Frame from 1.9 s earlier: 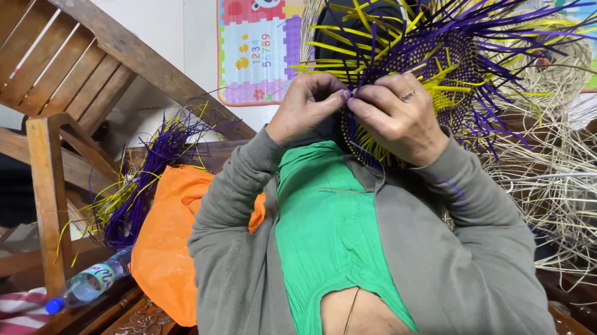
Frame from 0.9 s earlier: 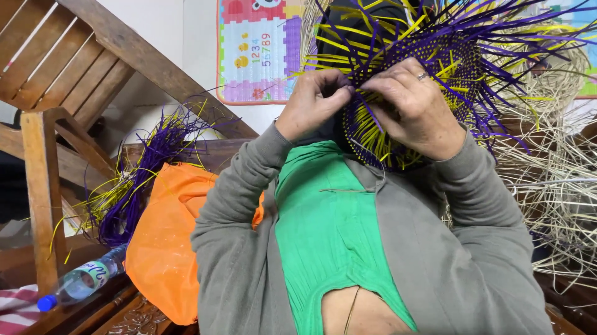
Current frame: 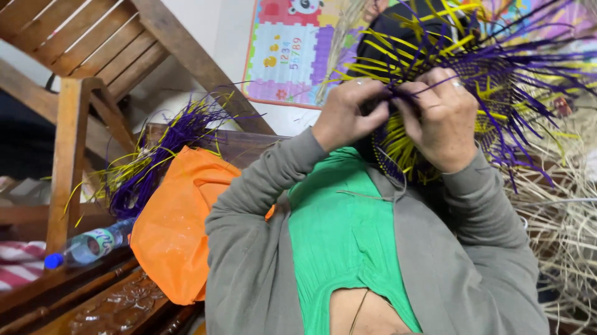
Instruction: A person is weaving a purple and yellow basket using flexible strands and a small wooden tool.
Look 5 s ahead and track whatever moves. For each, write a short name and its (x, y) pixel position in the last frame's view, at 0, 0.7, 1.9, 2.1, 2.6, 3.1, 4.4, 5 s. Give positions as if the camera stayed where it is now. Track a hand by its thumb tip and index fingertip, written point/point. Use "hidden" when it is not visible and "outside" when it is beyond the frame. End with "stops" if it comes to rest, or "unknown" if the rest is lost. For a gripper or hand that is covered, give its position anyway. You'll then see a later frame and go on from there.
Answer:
purple and yellow woven basket: (443, 110) (452, 111) (448, 110) (449, 109) (453, 114) (454, 115) (442, 74) (456, 105)
left hand: (389, 104)/(390, 96) (385, 100)/(391, 98) (388, 95)/(391, 101) (389, 100)/(392, 104) (395, 102)/(395, 97) (394, 102)/(394, 97) (384, 105)/(377, 106) (386, 122)/(381, 116)
right hand: (395, 96)/(403, 91) (396, 98)/(403, 97) (392, 112)/(393, 111) (399, 110)/(397, 109) (404, 89)/(414, 94) (402, 97)/(408, 96) (404, 157)/(400, 155) (400, 117)/(398, 112)

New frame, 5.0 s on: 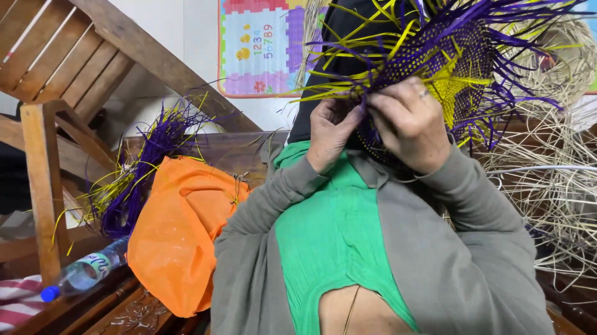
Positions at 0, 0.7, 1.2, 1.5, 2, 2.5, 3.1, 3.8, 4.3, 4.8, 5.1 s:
purple and yellow woven basket: (429, 82) (426, 86) (431, 87) (425, 85) (425, 89) (428, 88) (423, 88) (428, 91) (428, 90) (439, 110) (489, 155)
left hand: (362, 107)/(356, 101) (362, 108)/(360, 99) (366, 113)/(360, 107) (346, 114)/(342, 111) (367, 109)/(361, 116) (352, 114)/(354, 113) (356, 109)/(360, 108) (347, 111)/(361, 112) (353, 108)/(358, 110) (375, 121)/(375, 113) (428, 142)/(428, 141)
right hand: (372, 103)/(370, 98) (367, 114)/(369, 114) (320, 174)/(327, 173) (374, 132)/(373, 119) (364, 112)/(360, 109) (360, 94)/(354, 99) (366, 129)/(362, 135) (362, 123)/(358, 115) (360, 126)/(362, 116) (379, 131)/(377, 120) (433, 155)/(435, 142)

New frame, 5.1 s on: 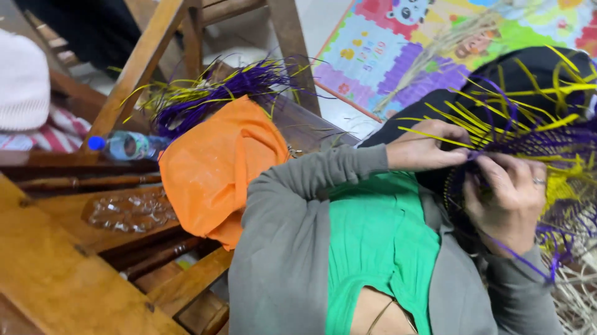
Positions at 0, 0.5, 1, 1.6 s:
purple and yellow woven basket: (532, 177) (512, 149) (469, 109) (467, 107)
left hand: (466, 155)/(464, 154) (436, 137)/(438, 136) (390, 118)/(393, 114) (395, 112)/(393, 114)
right hand: (471, 169)/(477, 156) (440, 148)/(447, 141) (409, 117)/(412, 116) (465, 98)/(469, 105)

